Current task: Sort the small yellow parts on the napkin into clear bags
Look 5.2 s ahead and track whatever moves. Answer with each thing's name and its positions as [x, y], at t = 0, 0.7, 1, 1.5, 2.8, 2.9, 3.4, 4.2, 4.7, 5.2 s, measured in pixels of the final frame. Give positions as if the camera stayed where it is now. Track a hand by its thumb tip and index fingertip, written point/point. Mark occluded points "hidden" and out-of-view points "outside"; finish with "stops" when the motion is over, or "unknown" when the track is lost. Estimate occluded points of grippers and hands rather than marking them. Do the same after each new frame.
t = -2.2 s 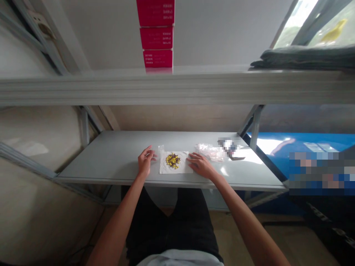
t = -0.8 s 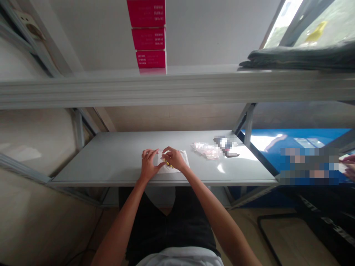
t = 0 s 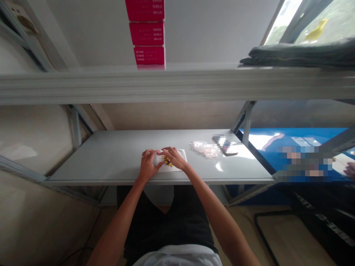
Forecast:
right hand: [164, 151]/[159, 156] [180, 156]/[177, 155] [175, 157]/[172, 157] [170, 155]/[169, 156] [175, 156]/[173, 157] [175, 156]/[173, 157] [168, 159]/[166, 159] [176, 157]/[171, 155] [175, 163]/[173, 165] [171, 154]/[167, 153]

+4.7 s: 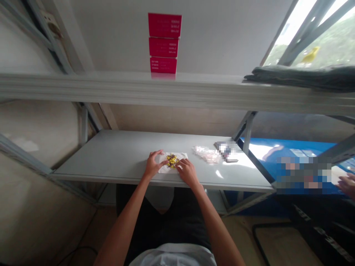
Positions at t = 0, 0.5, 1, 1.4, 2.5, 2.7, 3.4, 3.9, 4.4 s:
right hand: [177, 165]/[175, 167] [174, 157]/[170, 155] [174, 167]/[173, 168] [170, 156]/[169, 157] [177, 164]/[174, 163] [173, 166]/[171, 165] [171, 154]/[170, 156] [171, 164]/[170, 164] [174, 154]/[173, 155]

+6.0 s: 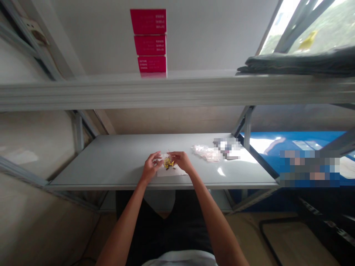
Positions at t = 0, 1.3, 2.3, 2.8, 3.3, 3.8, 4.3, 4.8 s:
small clear plastic bag: [164, 160] [165, 165] [163, 168] [165, 168] [166, 168] [167, 169] [167, 168] [164, 168]
left hand: [164, 160]/[161, 153] [160, 157]/[161, 160] [165, 163]/[164, 164] [165, 162]/[164, 164] [164, 161]/[162, 163] [165, 163]/[164, 165] [165, 163]/[164, 163] [160, 159]/[160, 161]
right hand: [171, 156]/[167, 155] [168, 160]/[168, 158] [168, 162]/[166, 167] [168, 162]/[168, 165] [169, 160]/[169, 165] [168, 162]/[169, 167] [168, 161]/[169, 167] [173, 158]/[172, 165]

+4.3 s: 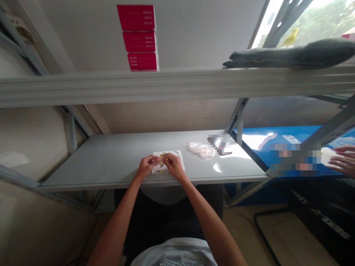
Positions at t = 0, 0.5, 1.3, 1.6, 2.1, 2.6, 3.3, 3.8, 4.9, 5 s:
small clear plastic bag: [159, 163] [156, 164] [145, 157] [140, 153] stops
small clear plastic bag: hidden hidden hidden hidden hidden [193, 143] [161, 152] [152, 158] [155, 162] [153, 162]
left hand: [160, 159]/[159, 160] [154, 156]/[155, 158] [149, 163]/[150, 158] [143, 167]/[148, 160] [142, 165]/[145, 158] [140, 164]/[140, 156] [168, 156]/[161, 143] [159, 162]/[153, 151] [162, 167]/[160, 156] [162, 166]/[159, 156]
right hand: [162, 158]/[164, 164] [167, 155]/[166, 162] [170, 154]/[170, 163] [185, 147]/[183, 146] [192, 144]/[190, 139] [194, 137]/[191, 133] [167, 152]/[164, 151] [179, 154]/[174, 153] [162, 160]/[162, 157] [160, 160]/[160, 156]

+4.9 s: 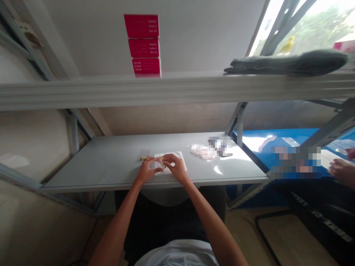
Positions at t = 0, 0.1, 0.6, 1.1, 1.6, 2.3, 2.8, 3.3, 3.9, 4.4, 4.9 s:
small clear plastic bag: [157, 164] [155, 164] [151, 161] [146, 160] [153, 162] [153, 163] [150, 162] [148, 160] [154, 162] [155, 162] [150, 161]
left hand: [164, 169]/[162, 158] [163, 168]/[161, 158] [158, 163]/[154, 154] [151, 158]/[151, 152] [160, 165]/[158, 157] [159, 166]/[156, 157] [159, 165]/[154, 155] [156, 161]/[151, 154] [161, 166]/[157, 158] [162, 167]/[157, 158] [155, 162]/[151, 153]
right hand: [164, 162]/[164, 159] [162, 162]/[162, 158] [161, 157]/[156, 152] [166, 165]/[163, 166] [163, 163]/[162, 163] [158, 162]/[152, 158] [160, 159]/[152, 154] [163, 151]/[159, 148] [173, 160]/[171, 160] [162, 158]/[161, 160] [173, 159]/[171, 159]

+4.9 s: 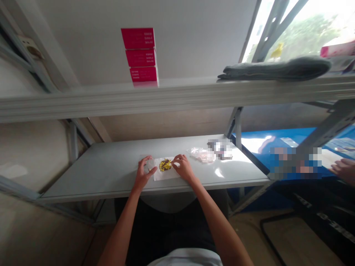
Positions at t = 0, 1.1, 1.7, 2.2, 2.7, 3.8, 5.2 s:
small clear plastic bag: [150, 166] [152, 166] [155, 167] [154, 168] [151, 166] [157, 168] [162, 177]
left hand: [155, 167]/[151, 157] [158, 168]/[154, 160] [161, 171]/[158, 161] [163, 171]/[158, 162] [158, 167]/[153, 157] [163, 171]/[160, 162] [158, 168]/[158, 169]
right hand: [173, 163]/[171, 163] [173, 162]/[169, 162] [171, 163]/[169, 164] [159, 167]/[158, 168] [177, 161]/[172, 159] [161, 166]/[158, 165] [162, 166]/[161, 170]

